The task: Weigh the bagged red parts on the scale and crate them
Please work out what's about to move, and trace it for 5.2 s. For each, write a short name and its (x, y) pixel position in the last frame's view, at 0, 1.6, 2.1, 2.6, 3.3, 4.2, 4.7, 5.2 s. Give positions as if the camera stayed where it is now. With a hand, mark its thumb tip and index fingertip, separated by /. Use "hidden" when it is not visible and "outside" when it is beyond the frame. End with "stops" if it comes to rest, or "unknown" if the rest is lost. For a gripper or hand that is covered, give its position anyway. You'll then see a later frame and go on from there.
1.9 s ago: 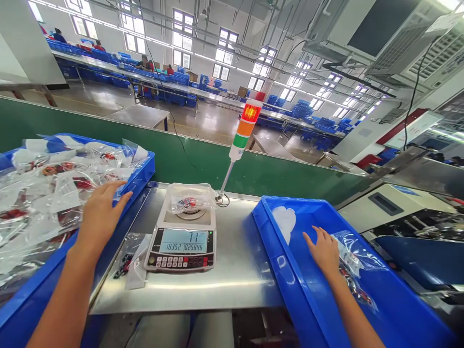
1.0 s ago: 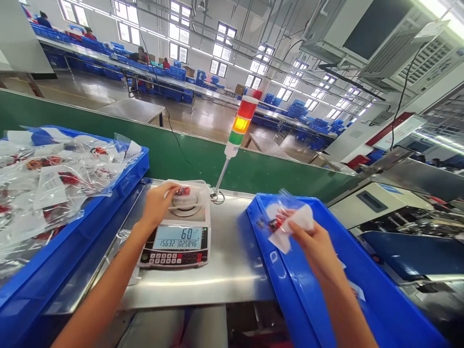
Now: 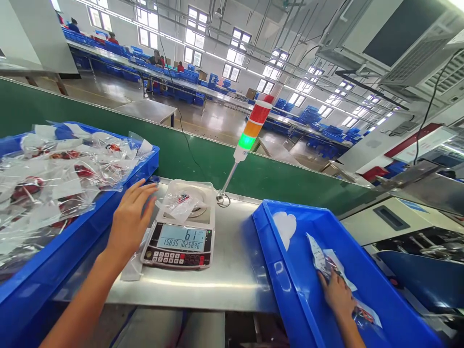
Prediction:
clear bag of red parts: (181, 203) (86, 150) hidden hidden hidden hidden hidden hidden
clear bag of red parts: (336, 274) (190, 202) (190, 202) (190, 202) (217, 210) (190, 202) stops
clear bag of red parts: (366, 315) (366, 315) (366, 315) (354, 312) outside outside (350, 312) (344, 323)
left hand: (154, 197)/(161, 191) (95, 144)/(78, 135) (118, 178)/(117, 172) (169, 192)/(171, 183) (213, 191)/(212, 197) (164, 185)/(170, 192) (135, 232)/(148, 236) (169, 219)/(175, 215)
right hand: (321, 271)/(326, 269) (289, 240)/(287, 230) (332, 289)/(336, 283) (355, 307)/(346, 312) (229, 206)/(233, 197) (223, 201)/(219, 199) (331, 295)/(335, 283) (345, 315)/(343, 322)

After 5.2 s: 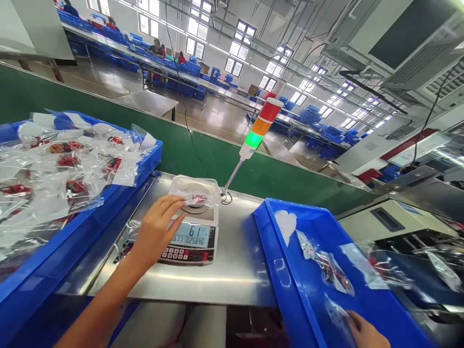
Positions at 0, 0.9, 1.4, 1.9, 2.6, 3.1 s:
clear bag of red parts: (197, 199) (63, 142) hidden hidden hidden hidden
clear bag of red parts: (341, 319) (195, 196) (195, 196) (199, 193) (96, 150) hidden
clear bag of red parts: hidden (334, 272) (341, 271) (297, 248) (198, 194) (198, 196)
clear bag of red parts: hidden hidden hidden hidden (330, 277) (323, 271)
left hand: (178, 215)/(183, 211) (71, 122)/(62, 127) (165, 198)/(167, 194) (194, 197)/(198, 195) (102, 148)/(93, 137) (154, 194)/(158, 195)
right hand: (342, 312)/(340, 318) (236, 198)/(229, 197) (320, 271)/(327, 269) unknown

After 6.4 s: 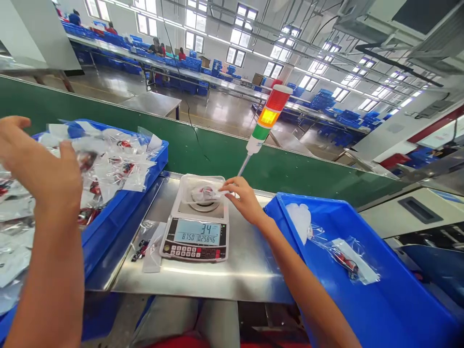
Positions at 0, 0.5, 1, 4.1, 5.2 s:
left hand: (70, 152)/(31, 120) (173, 197)/(176, 195) (177, 206)/(181, 203) unknown

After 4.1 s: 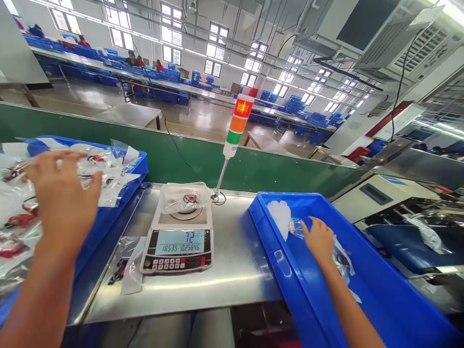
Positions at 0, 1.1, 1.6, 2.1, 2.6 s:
clear bag of red parts: (184, 203) (191, 203) (130, 164) hidden hidden
clear bag of red parts: (339, 257) (341, 254) (190, 192) (186, 200) (186, 200)
clear bag of red parts: hidden hidden (332, 244) (332, 244) (334, 254)
right hand: (300, 218)/(302, 217) (354, 254)/(350, 253) (199, 194)/(193, 193) (312, 233)/(314, 231) (332, 265)/(339, 268)

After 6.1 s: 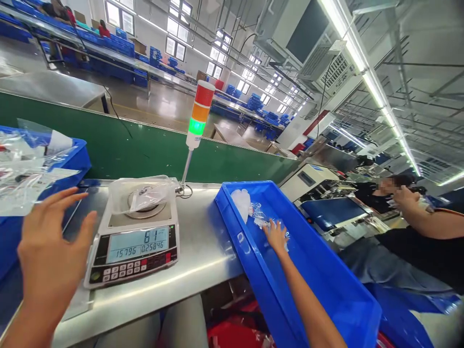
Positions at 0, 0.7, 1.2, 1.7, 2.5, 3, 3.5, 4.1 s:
clear bag of red parts: (276, 230) (281, 215) (130, 207) (133, 206) (146, 200) hidden hidden hidden
clear bag of red parts: (261, 223) (261, 223) (261, 223) (263, 225) (279, 221) (151, 199) (150, 199) (157, 193)
clear bag of red parts: (256, 211) (256, 211) (256, 211) (256, 211) (256, 211) (256, 211) (256, 217) (280, 219)
left hand: (97, 212)/(99, 192) (162, 195)/(165, 193) unknown
right hand: (265, 225)/(268, 220) (284, 223)/(283, 217) (164, 205)/(143, 206) (261, 224)/(263, 219) (278, 227)/(279, 219) (171, 195)/(154, 187) (256, 221)/(254, 221) (294, 229)/(292, 227)

